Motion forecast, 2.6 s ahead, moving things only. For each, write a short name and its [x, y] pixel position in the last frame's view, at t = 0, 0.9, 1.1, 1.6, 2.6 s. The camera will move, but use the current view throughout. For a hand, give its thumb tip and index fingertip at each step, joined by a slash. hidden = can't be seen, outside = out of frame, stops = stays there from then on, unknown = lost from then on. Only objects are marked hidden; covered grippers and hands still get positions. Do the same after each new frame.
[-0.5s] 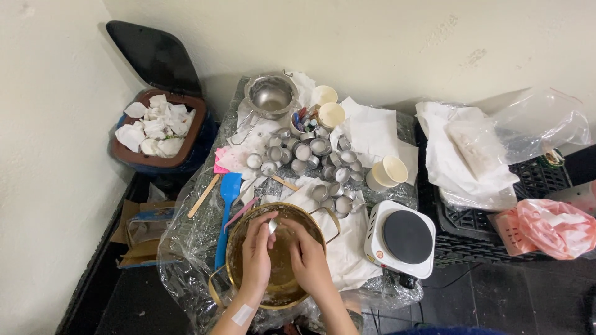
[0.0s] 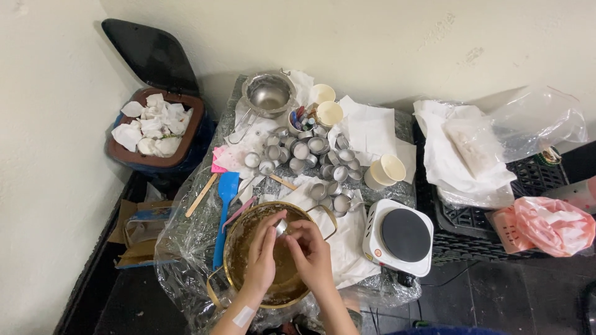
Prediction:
left hand: [271, 227]/[284, 215] [271, 243]/[267, 218] [273, 241]/[270, 217] [280, 239]/[271, 214] [279, 238]/[273, 214]
right hand: [288, 239]/[293, 227] [283, 246]/[286, 230] [282, 246]/[286, 229] [283, 243]/[282, 233] [285, 243]/[283, 240]

